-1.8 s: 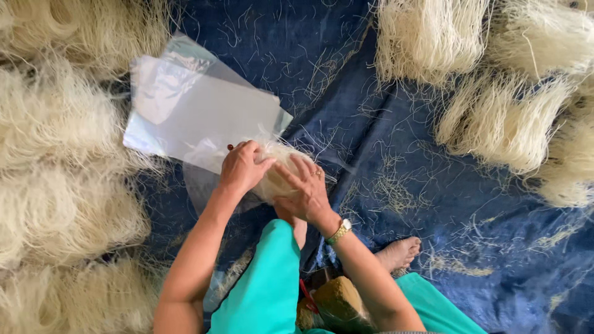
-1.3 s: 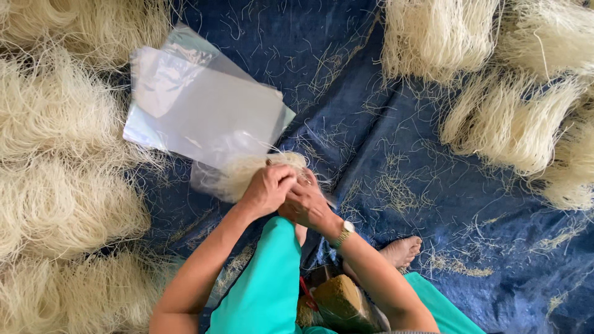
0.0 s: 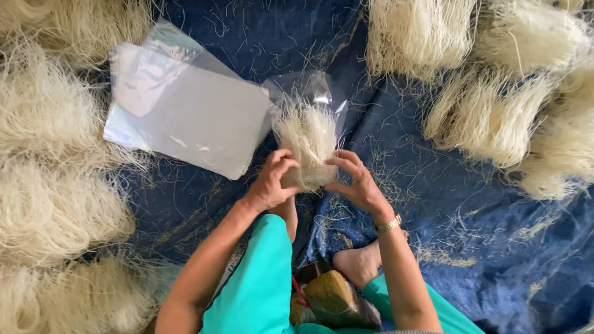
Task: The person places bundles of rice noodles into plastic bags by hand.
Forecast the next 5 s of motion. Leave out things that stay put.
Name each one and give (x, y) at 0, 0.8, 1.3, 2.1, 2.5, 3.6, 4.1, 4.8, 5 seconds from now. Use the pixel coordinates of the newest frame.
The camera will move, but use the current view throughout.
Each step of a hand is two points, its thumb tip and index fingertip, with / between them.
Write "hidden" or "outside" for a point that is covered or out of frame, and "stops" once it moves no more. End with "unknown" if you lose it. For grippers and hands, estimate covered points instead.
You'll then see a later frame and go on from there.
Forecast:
clear plastic bag: (307, 130) (329, 182) (353, 221) (360, 211) (405, 244) (342, 221) (338, 200) (332, 211) (333, 205)
bundle of rice noodles: (307, 141) (329, 185) (352, 223) (360, 212) (403, 248) (342, 221) (333, 196) (333, 210) (333, 207)
left hand: (297, 192)/(296, 172) (291, 162)/(289, 167) (308, 203)/(310, 209) (327, 214)/(326, 214) (339, 228)/(337, 224) (296, 196)/(294, 198) (304, 178)/(300, 182) (312, 203)/(337, 182) (311, 210)/(341, 180)
right hand: (322, 196)/(326, 166) (378, 188)/(380, 189) (406, 218)/(404, 221) (402, 220)/(401, 219) (470, 253)/(486, 242) (381, 239)/(401, 207) (326, 230)/(323, 228) (383, 236)/(378, 222) (342, 215)/(344, 202)

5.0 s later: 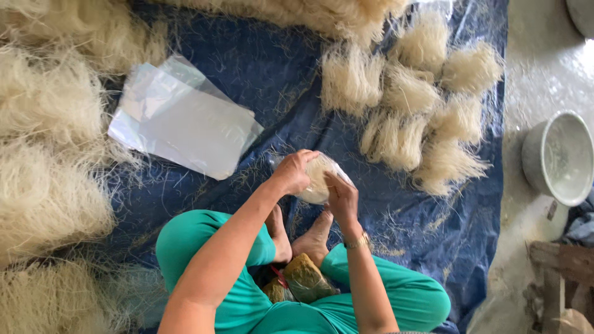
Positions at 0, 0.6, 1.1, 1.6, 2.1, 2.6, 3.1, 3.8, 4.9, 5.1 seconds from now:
clear plastic bag: (316, 176) (318, 176) (298, 179) (298, 170) (301, 166) (300, 167) (300, 163) (300, 161) (318, 158) (332, 150)
bundle of rice noodles: (316, 177) (302, 174) (294, 178) (292, 168) (295, 165) (294, 166) (294, 161) (293, 159) (310, 161) (330, 150)
left hand: (300, 180)/(320, 159) (323, 180)/(333, 180) (273, 159)/(261, 159) (285, 167)/(258, 153) (289, 164)/(263, 149) (290, 167)/(261, 153) (298, 166)/(263, 144) (309, 170)/(303, 154) (344, 155)/(325, 120) (352, 174)/(333, 125)
right hand: (322, 181)/(322, 174) (324, 193)/(320, 179) (305, 211)/(313, 198) (304, 193)/(308, 171) (316, 177)/(319, 158) (308, 178)/(312, 180) (310, 162)/(306, 161) (300, 170)/(304, 145) (320, 165)/(316, 165) (323, 190)/(319, 193)

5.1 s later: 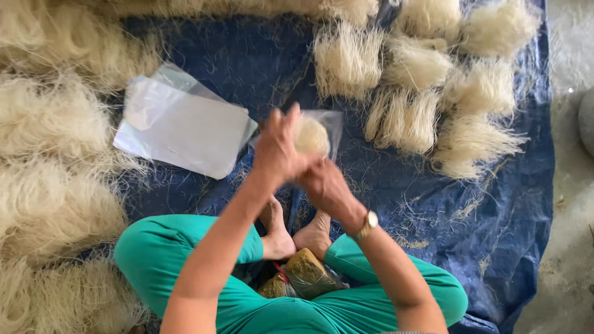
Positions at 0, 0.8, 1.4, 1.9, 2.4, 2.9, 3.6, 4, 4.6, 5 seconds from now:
clear plastic bag: (309, 139) (295, 193) (291, 199) (291, 202) (280, 206) (282, 186) (300, 190) (291, 190) (292, 206) (309, 185)
bundle of rice noodles: (307, 139) (289, 188) (285, 194) (287, 195) (283, 194) (283, 186) (299, 192) (290, 192) (292, 206) (309, 188)
left hand: (324, 162)/(298, 112) (320, 227)/(321, 228) (324, 234)/(324, 234) (306, 252)/(307, 254) (229, 225)/(229, 227) (246, 188)/(244, 170) (258, 153)/(256, 155) (271, 161)/(266, 157) (274, 180)/(275, 169) (279, 160)/(281, 141)
right hand: (303, 181)/(301, 185) (309, 225)/(303, 217) (303, 225)/(307, 205) (308, 222)/(307, 203) (285, 265)/(275, 255) (303, 183)/(312, 192) (347, 199)/(357, 210) (311, 217)/(317, 235) (316, 205)/(322, 204) (329, 204)/(327, 197)

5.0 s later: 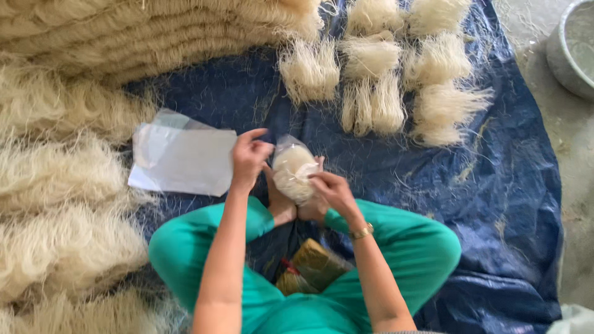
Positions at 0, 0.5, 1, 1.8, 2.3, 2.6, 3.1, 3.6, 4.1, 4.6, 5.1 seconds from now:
clear plastic bag: (294, 171) (294, 165) (302, 147) (298, 152) (300, 153) (302, 156) (302, 153) (302, 152) (302, 154) stops
bundle of rice noodles: (294, 173) (294, 162) (299, 152) (296, 154) (300, 155) (302, 164) (301, 157) stops
left hand: (261, 153)/(259, 137) (277, 160)/(275, 150) (280, 145)/(299, 139) (292, 173)/(280, 143) (291, 151)/(292, 145) (293, 148)/(296, 148) (285, 139)/(295, 148) (282, 139)/(293, 148) (301, 136)/(305, 138) (300, 142)/(304, 139) (308, 146)/(306, 128)
right hand: (316, 183)/(314, 179) (308, 145)/(301, 136) (324, 145)/(319, 131) (307, 157)/(308, 134) (315, 146)/(309, 153) (309, 136)/(307, 143) (323, 144)/(321, 146) (308, 148)/(312, 139) (321, 138)/(315, 142) (318, 136)/(314, 140) (310, 135)/(308, 134)

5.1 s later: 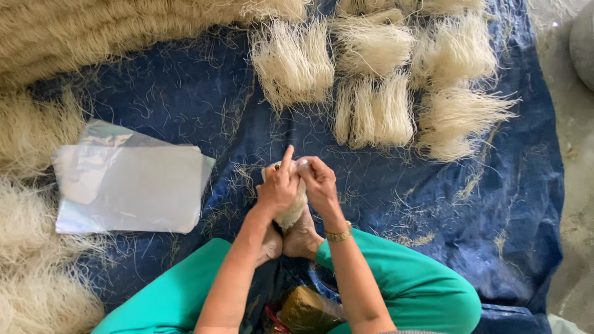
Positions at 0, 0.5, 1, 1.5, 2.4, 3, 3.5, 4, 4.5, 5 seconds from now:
left hand: (297, 179)/(294, 153) (308, 176)/(303, 166) (305, 181)/(298, 196) (296, 195)/(297, 178) (288, 204)/(288, 189) (283, 189)/(287, 195) (286, 186)/(288, 186) (282, 193)/(277, 201) (286, 214)/(284, 212) (271, 184)/(267, 168)
right hand: (301, 169)/(297, 169) (308, 174)/(303, 173) (304, 190)/(293, 172) (289, 201)/(294, 204) (286, 190)/(282, 188) (286, 195)/(286, 193) (291, 186)/(291, 189) (289, 184)/(292, 191) (294, 172)/(292, 171) (290, 175)/(287, 179)

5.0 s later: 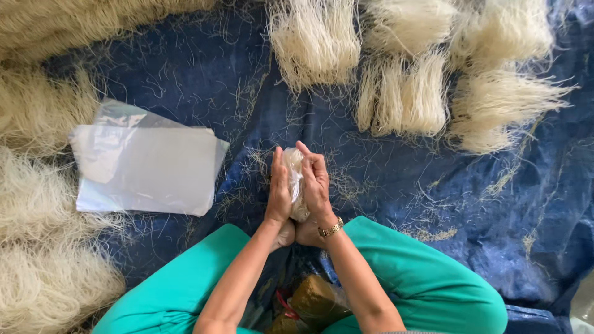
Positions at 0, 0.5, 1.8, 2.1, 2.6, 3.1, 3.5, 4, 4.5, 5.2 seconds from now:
clear plastic bag: (295, 184) (291, 186) (308, 283) (307, 236) (311, 173) (322, 172) (321, 171) (316, 172) (318, 174) (313, 178)
bundle of rice noodles: (295, 184) (291, 186) (310, 278) (309, 232) (311, 174) (322, 173) (321, 172) (316, 173) (318, 175) (312, 179)
left hand: (283, 171)/(280, 153) (283, 186)/(272, 189) (290, 296)/(280, 314) (293, 257)/(287, 269) (308, 180)/(308, 178) (319, 181)/(313, 174) (310, 175)/(313, 184) (323, 179)/(324, 180) (323, 187)/(320, 187) (318, 198)/(312, 200)
right hand: (303, 163)/(300, 167) (306, 163)/(302, 167) (335, 318)/(341, 324) (336, 256)/(335, 269) (321, 187)/(318, 175) (343, 173)/(344, 166) (318, 181)/(308, 182) (325, 171)/(328, 167) (322, 188)/(323, 187) (319, 187)/(318, 193)

